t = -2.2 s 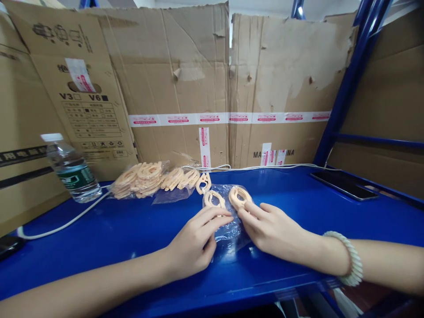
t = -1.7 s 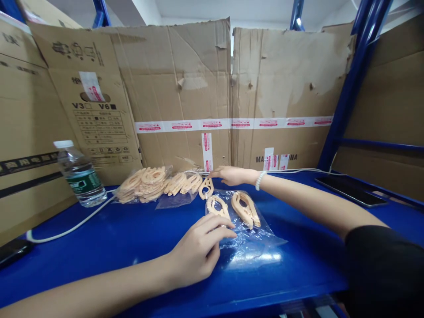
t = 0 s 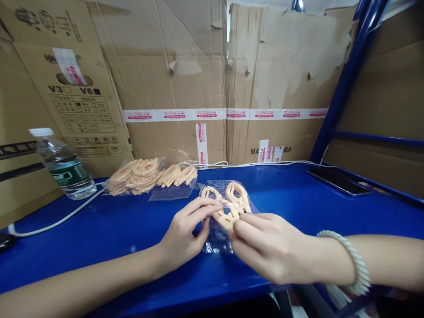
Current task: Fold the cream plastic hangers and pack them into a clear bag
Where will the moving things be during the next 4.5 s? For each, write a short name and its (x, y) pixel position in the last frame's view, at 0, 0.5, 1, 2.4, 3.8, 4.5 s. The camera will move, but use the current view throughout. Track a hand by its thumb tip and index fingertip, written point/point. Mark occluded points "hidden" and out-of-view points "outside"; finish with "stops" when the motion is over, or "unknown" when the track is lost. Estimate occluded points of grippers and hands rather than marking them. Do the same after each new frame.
cream folded plastic hanger: (227, 217) (212, 202) (212, 201) (212, 200) (210, 197) (181, 211)
cream folded plastic hanger: (238, 197) (238, 197) (238, 197) (236, 197) (233, 195) (204, 209)
cream folded plastic hanger: (211, 196) (211, 196) (211, 196) (208, 200) (206, 198) (177, 214)
clear plastic bag: (224, 221) (224, 221) (227, 217) (226, 206) (223, 202) (191, 218)
left hand: (208, 216)/(225, 209) (200, 212)/(220, 205) (201, 243)/(213, 227) (195, 228)/(208, 231) (199, 219)/(202, 220) (157, 242)/(165, 237)
right hand: (236, 241)/(240, 248) (261, 192)/(246, 191) (260, 226)/(260, 221) (256, 206)/(253, 213) (247, 214)/(249, 211) (218, 235)/(219, 230)

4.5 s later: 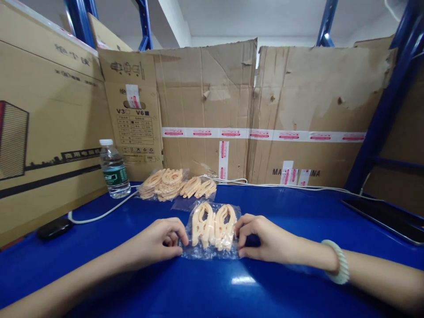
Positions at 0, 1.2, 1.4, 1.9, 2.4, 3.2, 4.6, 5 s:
cream folded plastic hanger: (203, 224) (185, 212) (185, 212) (185, 212) (185, 212) (187, 218) (227, 237) (227, 247)
cream folded plastic hanger: (225, 226) (205, 215) (205, 215) (205, 215) (205, 215) (205, 220) (242, 220) (231, 220)
cream folded plastic hanger: (199, 226) (181, 214) (181, 214) (181, 214) (181, 214) hidden (221, 244) (225, 258)
clear plastic bag: (212, 233) (191, 223) (191, 223) (191, 223) (191, 223) (191, 233) (243, 254) (240, 246)
left hand: (180, 251)/(186, 248) (180, 198)/(179, 199) (165, 196)/(166, 195) (165, 203)/(169, 203) (170, 201)/(176, 202) (191, 229)/(203, 210) (234, 224)/(239, 211) (217, 213)/(217, 213)
right hand: (239, 258)/(240, 253) (241, 242)/(231, 233) (241, 241)/(231, 234) (242, 242)/(231, 234) (242, 241)/(230, 233) (216, 223)/(204, 216) (286, 256)/(283, 273) (269, 223)/(253, 225)

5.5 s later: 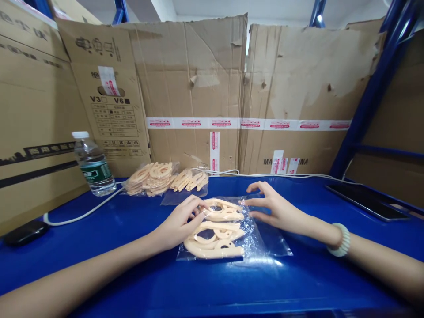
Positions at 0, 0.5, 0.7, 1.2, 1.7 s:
cream folded plastic hanger: (222, 210) (225, 209) (227, 210) (230, 212) (249, 211)
right hand: (250, 214)/(242, 205) (241, 218)/(235, 205) (247, 211)/(240, 206) (255, 212)/(248, 209) (267, 206)/(272, 212)

